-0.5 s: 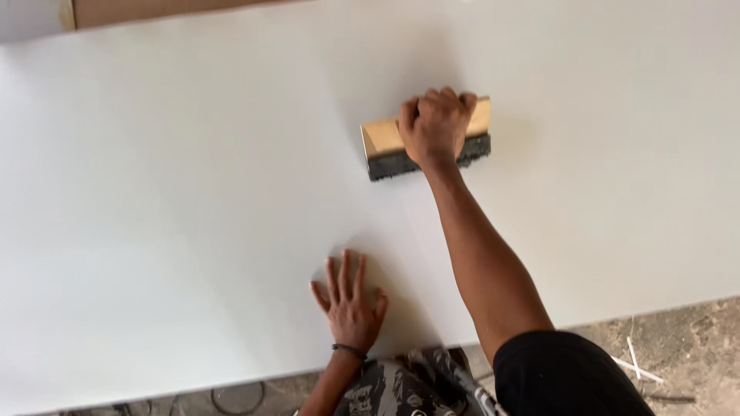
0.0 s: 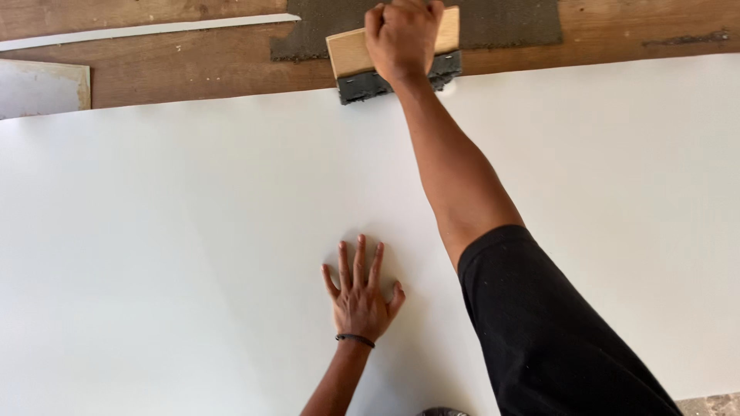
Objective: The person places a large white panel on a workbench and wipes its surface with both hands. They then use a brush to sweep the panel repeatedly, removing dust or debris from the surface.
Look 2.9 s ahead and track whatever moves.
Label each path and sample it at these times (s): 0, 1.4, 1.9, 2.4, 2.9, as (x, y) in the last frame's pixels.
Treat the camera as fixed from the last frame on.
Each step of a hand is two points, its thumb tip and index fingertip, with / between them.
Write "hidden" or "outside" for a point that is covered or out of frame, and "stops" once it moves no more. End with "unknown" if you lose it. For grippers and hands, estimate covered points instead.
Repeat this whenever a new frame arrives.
wooden brush with black edge: (394, 55) (283, 320) (195, 321) (193, 325) (302, 303)
left hand: (397, 285)/(381, 245) (278, 276)/(265, 267) (189, 297)/(197, 284) (186, 339)/(192, 309) (308, 302)/(308, 276)
right hand: (380, 5)/(386, 40) (288, 343)/(306, 327) (197, 342)/(217, 330) (193, 344)/(211, 330) (296, 329)/(308, 324)

